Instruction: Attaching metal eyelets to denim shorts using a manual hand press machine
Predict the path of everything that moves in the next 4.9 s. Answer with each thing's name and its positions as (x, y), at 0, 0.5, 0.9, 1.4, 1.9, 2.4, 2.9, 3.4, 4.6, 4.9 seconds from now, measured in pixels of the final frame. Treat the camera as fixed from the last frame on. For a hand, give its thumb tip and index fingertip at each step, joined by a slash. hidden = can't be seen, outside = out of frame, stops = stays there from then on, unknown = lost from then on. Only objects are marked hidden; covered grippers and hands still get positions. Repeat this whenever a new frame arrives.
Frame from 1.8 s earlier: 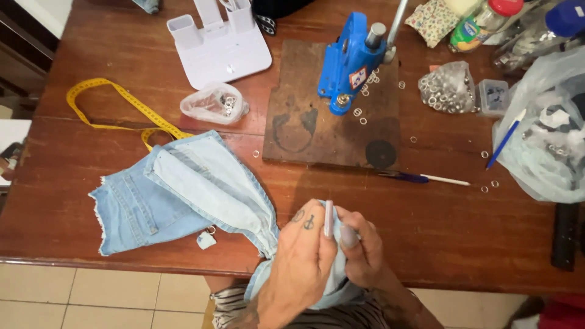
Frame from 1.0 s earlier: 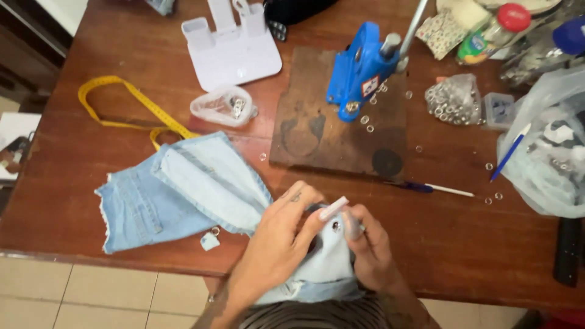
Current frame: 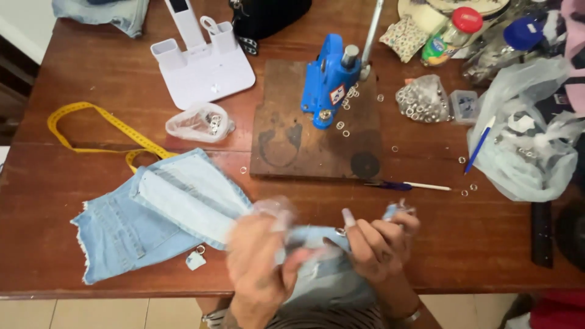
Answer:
light blue denim shorts: (208, 218) (214, 209) (205, 215) (211, 214) (222, 225) (219, 216) (209, 194) (218, 217) (218, 219) (219, 222)
left hand: (307, 265)/(287, 242) (305, 224)/(301, 205) (297, 211)/(305, 216) (322, 242)/(304, 250) (304, 257)/(306, 257) (314, 242)/(320, 241) (305, 239)/(321, 223) (317, 247)/(321, 248) (312, 223)/(313, 247) (309, 212)/(296, 242)
right hand: (338, 228)/(347, 225) (303, 237)/(316, 210) (320, 221)/(313, 173) (310, 215)/(320, 227) (310, 219)/(308, 235) (326, 239)/(323, 219) (352, 219)/(351, 210) (347, 247)/(338, 233) (325, 253)/(333, 217) (317, 241)/(335, 222)

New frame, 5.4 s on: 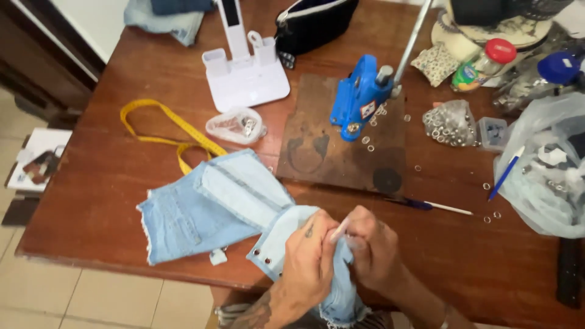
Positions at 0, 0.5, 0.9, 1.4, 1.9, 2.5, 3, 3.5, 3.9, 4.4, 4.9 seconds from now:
light blue denim shorts: (254, 216) (256, 211) (256, 212) (255, 211) (253, 211) (252, 208) (252, 212) (248, 214) (244, 209) (248, 206) (247, 203)
left hand: (331, 230)/(337, 237) (336, 228)/(332, 244) (355, 231)/(327, 248) (365, 285)/(357, 218) (335, 269)/(334, 242) (350, 269)/(326, 231) (358, 308)/(342, 268) (328, 263)/(326, 248) (327, 263)/(318, 256) (332, 287)/(315, 269) (338, 303)/(326, 283)
right hand: (354, 240)/(343, 234) (344, 256)/(342, 230) (353, 270)/(367, 259) (358, 274)/(365, 263) (345, 263)/(344, 238) (350, 257)/(341, 247) (340, 294)/(352, 276) (339, 263)/(339, 250) (335, 262)/(327, 244) (339, 276)/(337, 274) (351, 294)/(346, 288)

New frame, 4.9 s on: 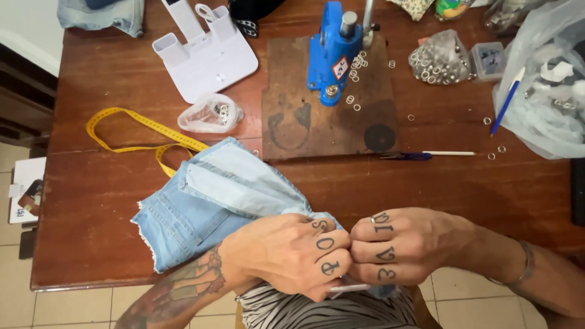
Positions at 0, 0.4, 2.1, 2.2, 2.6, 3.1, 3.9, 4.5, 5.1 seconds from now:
light blue denim shorts: (234, 199) (240, 198) (255, 193) (251, 182) (232, 190) (228, 176) (244, 195) (247, 197) (257, 203)
left hand: (345, 281)/(331, 262) (317, 237)/(313, 230) (229, 218)/(230, 216) (166, 197)/(173, 184) (282, 247)/(269, 229) (314, 206)/(316, 194) (323, 210)/(318, 210) (314, 217)/(319, 212) (336, 245)/(334, 242)
right hand: (356, 272)/(352, 265) (341, 266)/(349, 249) (356, 180)/(384, 159) (362, 183)/(391, 149) (335, 205)/(323, 201) (347, 199)/(340, 191) (352, 192)/(347, 197) (373, 189)/(389, 193) (351, 209)/(347, 221)

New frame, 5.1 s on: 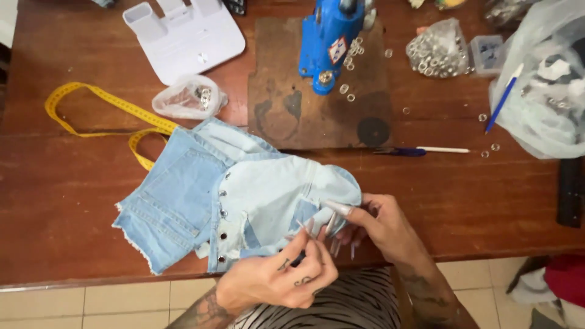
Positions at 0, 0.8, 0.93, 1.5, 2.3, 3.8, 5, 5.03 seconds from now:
light blue denim shorts: (239, 196) (239, 197) (239, 200) (232, 198) (233, 200) (231, 198) (185, 200) (183, 202)
left hand: (324, 245)/(322, 241) (293, 265)/(271, 243) (296, 303)/(275, 294) (284, 233)/(275, 206) (309, 245)/(312, 212) (295, 232)/(294, 206) (305, 248)/(289, 244) (303, 247)/(286, 245)
right hand: (340, 204)/(335, 216) (328, 217)/(318, 207) (327, 214)/(318, 201) (317, 233)/(316, 207) (309, 240)/(328, 234) (341, 210)/(331, 221) (322, 251)/(293, 180) (323, 257)/(300, 175)

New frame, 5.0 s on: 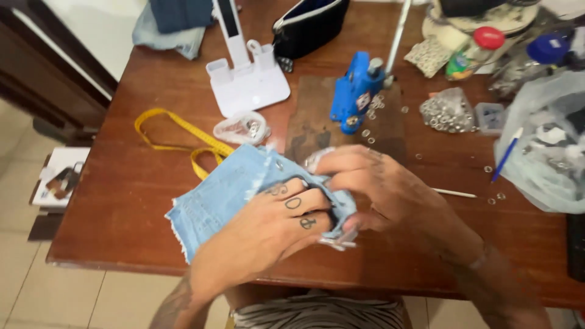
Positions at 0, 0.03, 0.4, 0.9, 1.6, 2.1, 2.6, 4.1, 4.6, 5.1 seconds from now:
light blue denim shorts: (249, 190) (248, 190) (310, 204) (294, 230) (272, 205) (277, 213) (273, 215) (275, 216) (285, 213) (284, 214)
left hand: (329, 236)/(317, 236) (328, 234)/(314, 236) (333, 219)/(317, 208) (328, 217)/(308, 212) (332, 230)/(338, 225) (339, 225)/(341, 222) (331, 234)/(342, 230) (335, 235)/(351, 233) (340, 235)/(342, 251) (339, 239)/(345, 250)
right hand: (342, 239)/(324, 187) (343, 244)/(330, 181) (362, 189)/(375, 171) (358, 208)/(347, 208) (345, 207)/(347, 220) (357, 221)/(364, 206) (347, 228)/(354, 218) (353, 232)/(356, 220) (359, 241)/(366, 239) (365, 258)/(365, 231)

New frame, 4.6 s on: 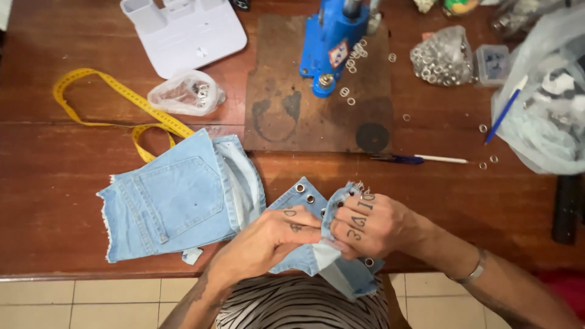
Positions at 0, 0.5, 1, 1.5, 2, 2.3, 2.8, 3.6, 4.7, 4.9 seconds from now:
light blue denim shorts: (245, 208) (243, 212) (241, 213) (248, 214) (239, 213) (240, 210) (240, 217) (248, 217) (254, 222) (252, 220)
dark blue thread snips: (400, 159) (400, 159) (400, 159) (401, 164) (413, 201) (393, 215) (356, 240) (340, 243) (349, 225) (353, 219)
left hand: (312, 235)/(317, 249) (312, 240)/(321, 247) (320, 256)/(317, 246) (312, 235)/(311, 241) (312, 228)/(317, 233) (307, 231)/(324, 233) (310, 230)/(325, 235) (309, 223)/(321, 224) (319, 234)/(321, 248) (304, 219)/(312, 231)
right hand: (336, 237)/(344, 230) (343, 260)/(343, 222) (336, 233)/(337, 231) (403, 170)/(417, 151) (412, 199)/(399, 195) (372, 240)/(366, 244) (355, 257)/(376, 242) (337, 250)/(349, 248) (351, 215)/(350, 244) (361, 232)/(347, 251)

